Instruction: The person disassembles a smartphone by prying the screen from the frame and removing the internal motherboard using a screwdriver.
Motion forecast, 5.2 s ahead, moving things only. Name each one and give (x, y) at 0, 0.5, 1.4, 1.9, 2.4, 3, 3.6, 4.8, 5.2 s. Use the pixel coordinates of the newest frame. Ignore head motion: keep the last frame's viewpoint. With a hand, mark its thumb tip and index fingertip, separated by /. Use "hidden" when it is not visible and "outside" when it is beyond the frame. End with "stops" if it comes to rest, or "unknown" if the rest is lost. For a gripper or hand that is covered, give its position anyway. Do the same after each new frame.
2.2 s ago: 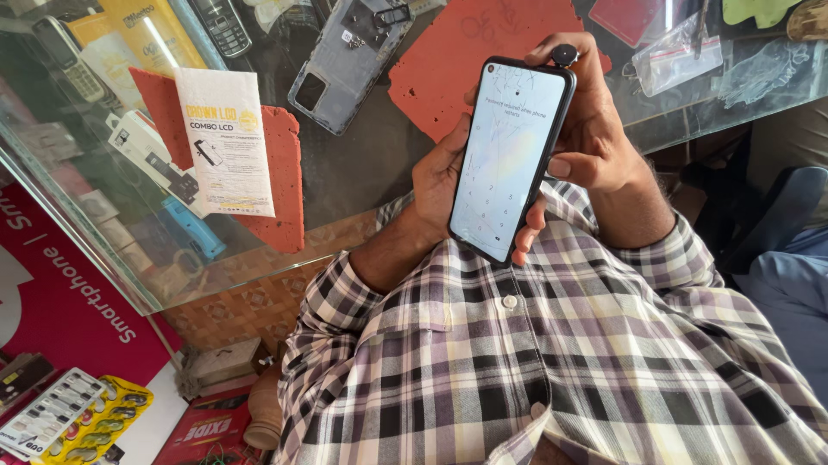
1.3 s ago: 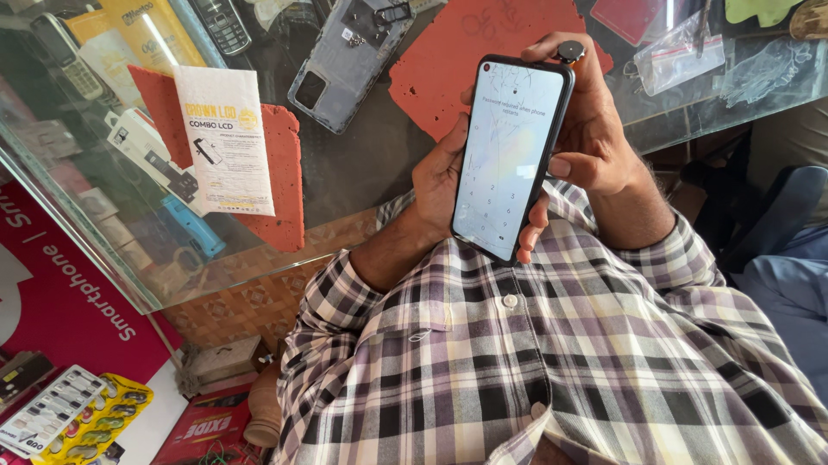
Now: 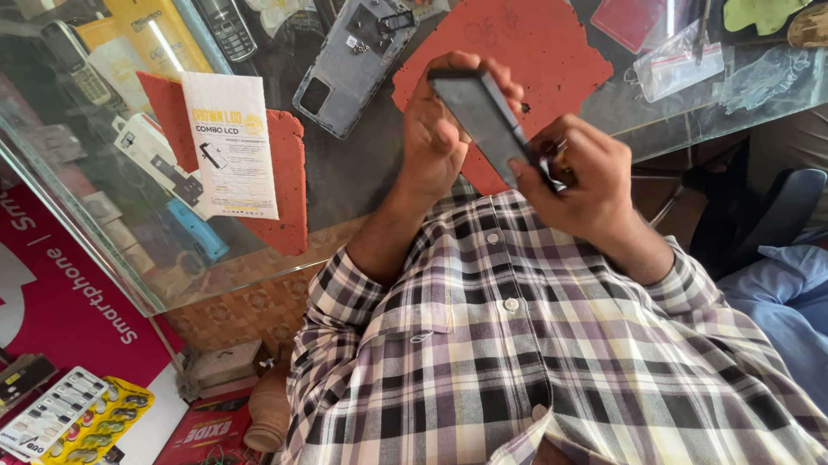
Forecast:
black smartphone: (492, 127) (462, 136) (477, 153) (479, 155) (483, 159) (484, 153) (480, 119) (486, 105) (491, 103)
orange precision screwdriver: (556, 160) (516, 187) (557, 134) (556, 126) (557, 134) (556, 120) (541, 150) (531, 145) (599, 69)
left hand: (444, 139)/(471, 71) (466, 135)/(454, 117) (504, 132)/(483, 120) (502, 134)/(481, 122) (510, 142)/(494, 128) (503, 129)/(493, 120) (419, 92)/(472, 72) (431, 67)/(487, 52) (437, 64)/(488, 31)
right hand: (517, 161)/(545, 159) (494, 194)/(508, 174) (516, 154)/(529, 163) (520, 156)/(535, 167) (524, 165)/(538, 168) (532, 148)/(534, 155) (519, 170)/(522, 131) (500, 160)/(515, 125) (594, 91)/(593, 87)

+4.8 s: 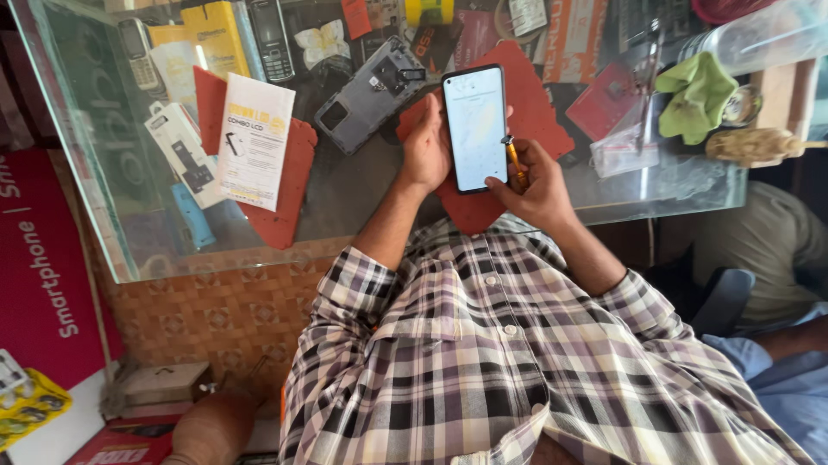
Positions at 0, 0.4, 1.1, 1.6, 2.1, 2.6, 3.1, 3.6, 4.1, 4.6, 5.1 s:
black smartphone: (476, 129) (480, 125) (493, 118) (516, 136) (503, 156) (506, 151) (493, 145) (511, 130) (513, 122) (515, 100) (503, 98)
orange precision screwdriver: (515, 163) (573, 97) (606, 57) stops
left hand: (428, 92)/(478, 83) (434, 89)/(479, 65) (465, 107)/(459, 40) (528, 179)/(475, 55) (506, 141)/(469, 73) (520, 143)/(473, 76) (502, 153)/(467, 71) (500, 153)/(474, 55) (520, 142)/(467, 46) (494, 123)/(487, 47) (455, 89)/(521, 74)
right hand: (488, 180)/(501, 149) (570, 120)/(569, 117) (492, 197)/(538, 84) (511, 198)/(543, 87) (575, 184)/(482, 150) (574, 179)/(489, 139) (514, 202)/(500, 131) (499, 195)/(524, 110) (522, 191)/(522, 111) (504, 177)/(532, 94) (668, 68)/(628, 60)

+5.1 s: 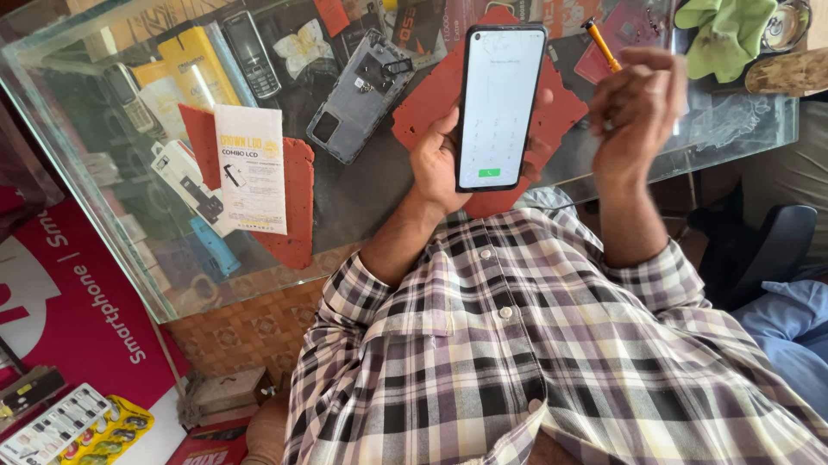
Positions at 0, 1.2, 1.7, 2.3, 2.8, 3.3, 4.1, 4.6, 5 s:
black smartphone: (499, 110) (497, 76) (505, 87) (499, 83) (499, 84) (491, 81) (496, 83) (493, 86) (501, 113)
left hand: (452, 103)/(516, 85) (451, 104)/(496, 102) (457, 101)/(513, 99) (454, 95)/(526, 74) (457, 97)/(526, 75) (452, 106)/(516, 68) (460, 109)/(495, 125) (442, 103)/(478, 99) (472, 116)/(517, 103)
right hand: (669, 70)/(628, 64) (544, 107)/(527, 107) (541, 114)/(533, 112) (537, 111)/(526, 107) (536, 109)/(525, 105) (537, 110)/(525, 109) (541, 111)/(528, 112) (542, 118)/(531, 113) (581, 142)/(565, 118)

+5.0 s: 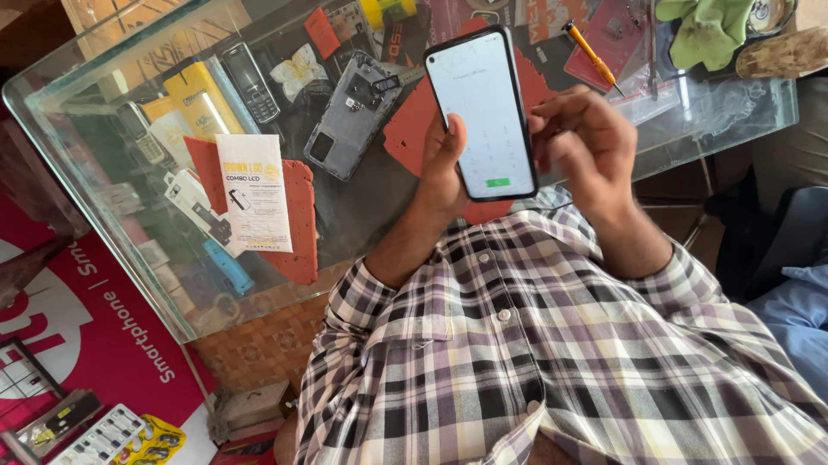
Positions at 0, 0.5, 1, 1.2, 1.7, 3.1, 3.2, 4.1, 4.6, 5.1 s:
black smartphone: (481, 116) (483, 147) (474, 159) (466, 161) (479, 157) (482, 139) (480, 137) (480, 145) (478, 141) (473, 110)
left hand: (451, 122)/(498, 104) (443, 175)/(478, 74) (444, 168)/(451, 136) (438, 183)/(449, 137) (486, 141)/(457, 121) (509, 108)/(493, 102) (507, 107)/(493, 99) (508, 102)/(495, 103) (500, 93)/(487, 94) (416, 62)/(455, 54)
right hand: (559, 139)/(543, 116) (497, 178)/(509, 195) (491, 185)/(501, 198) (510, 202)/(514, 182) (509, 162)/(514, 169) (525, 133)/(524, 139) (522, 133)/(523, 141) (521, 132)/(528, 147) (527, 131)/(524, 141) (510, 171)/(491, 122)

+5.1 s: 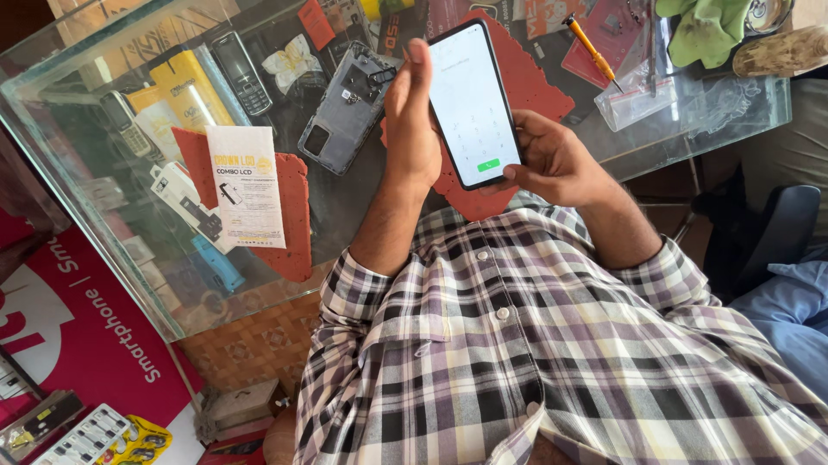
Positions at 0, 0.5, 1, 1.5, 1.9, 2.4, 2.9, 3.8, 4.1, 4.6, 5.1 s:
black smartphone: (471, 106) (469, 103) (476, 121) (489, 123) (468, 130) stops
orange precision screwdriver: (593, 52) (593, 52) (593, 52) (603, 42) (631, 29) (530, 162) (534, 164) (481, 181) (478, 179) (464, 165) (460, 163)
tiny screw: hidden hidden hidden hidden hidden hidden (452, 157) (470, 172) (467, 172) hidden hidden
left hand: (413, 55)/(452, 48) (425, 62)/(438, 50) (471, 155)/(459, 118) (478, 164)/(474, 135) (352, 83)/(348, 78) (351, 82)/(343, 87) (449, 162)/(432, 156) (465, 176)/(438, 164) (463, 174)/(436, 164) (458, 171)/(444, 151) (457, 169)/(446, 153)
right hand: (507, 168)/(488, 118) (507, 164)/(493, 118) (533, 126)/(510, 111) (618, 61)/(616, 35) (627, 40)/(635, 26) (516, 173)/(533, 163) (525, 173)/(579, 156) (481, 184)/(508, 173) (477, 181)/(500, 171) (477, 167)/(478, 153) (475, 167)/(479, 149)

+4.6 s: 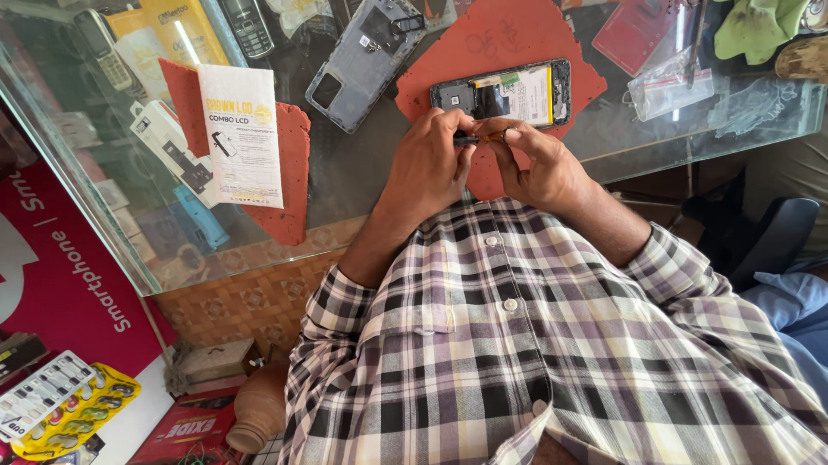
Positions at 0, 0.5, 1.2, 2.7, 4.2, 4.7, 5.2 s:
black smartphone: (501, 99) (501, 99) (500, 99) (499, 99) (506, 96) (517, 100) (485, 80)
orange precision screwdriver: (494, 137) (489, 135) (487, 128) (492, 127) (537, 96) (677, 20) (677, 20)
left hand: (472, 145)/(462, 121) (471, 143)/(464, 123) (474, 142)/(450, 85) (479, 139)/(447, 92) (476, 151)/(450, 79) (477, 143)/(450, 81) (489, 55)/(466, 13)
right hand: (495, 142)/(505, 126) (492, 142)/(505, 122) (472, 142)/(489, 115) (462, 143)/(499, 133) (532, 92)/(560, 74) (578, 121)/(585, 77) (511, 113)/(510, 92)

